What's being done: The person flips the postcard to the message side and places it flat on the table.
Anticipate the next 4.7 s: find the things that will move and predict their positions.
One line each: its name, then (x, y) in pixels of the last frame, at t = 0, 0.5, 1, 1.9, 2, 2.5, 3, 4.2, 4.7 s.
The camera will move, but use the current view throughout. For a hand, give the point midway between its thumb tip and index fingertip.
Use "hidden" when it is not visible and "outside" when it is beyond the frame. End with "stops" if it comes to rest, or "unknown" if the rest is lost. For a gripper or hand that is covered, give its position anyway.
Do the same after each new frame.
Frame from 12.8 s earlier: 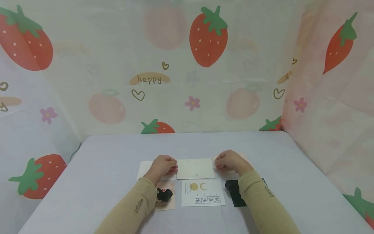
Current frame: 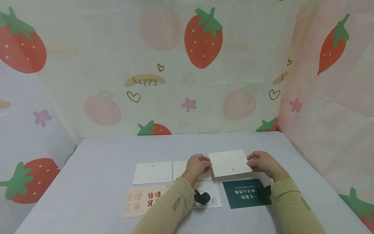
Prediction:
left hand: (207, 159) (206, 159) (205, 158) (207, 160) (207, 160) (207, 160) (208, 160) (207, 163) (210, 169)
right hand: (240, 158) (240, 158) (240, 160) (241, 164) (241, 164) (242, 165) (242, 164) (246, 165) (253, 171)

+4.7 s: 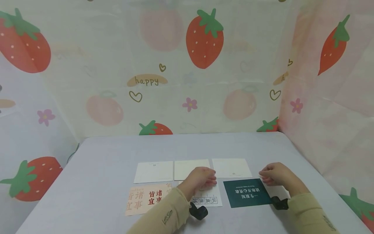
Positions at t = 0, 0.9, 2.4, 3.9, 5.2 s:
dark green postcard with white back: (247, 193) (247, 193) (247, 193) (247, 191) (246, 181)
left hand: (211, 168) (217, 176) (219, 178) (218, 177) (220, 173)
right hand: (253, 170) (257, 177) (254, 174) (257, 178) (257, 171)

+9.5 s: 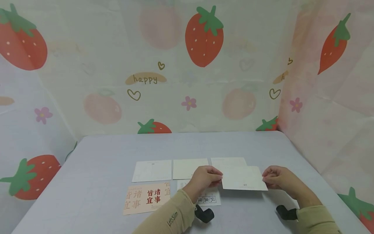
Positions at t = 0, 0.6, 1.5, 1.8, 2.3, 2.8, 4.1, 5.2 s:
dark green postcard with white back: (243, 178) (242, 179) (242, 181) (243, 181) (244, 182) (244, 185) (243, 190) (242, 190)
left hand: (218, 172) (217, 172) (217, 177) (217, 177) (216, 175) (215, 177) (214, 179) (206, 175)
right hand: (254, 174) (255, 175) (254, 176) (255, 176) (256, 177) (256, 180) (255, 183) (243, 174)

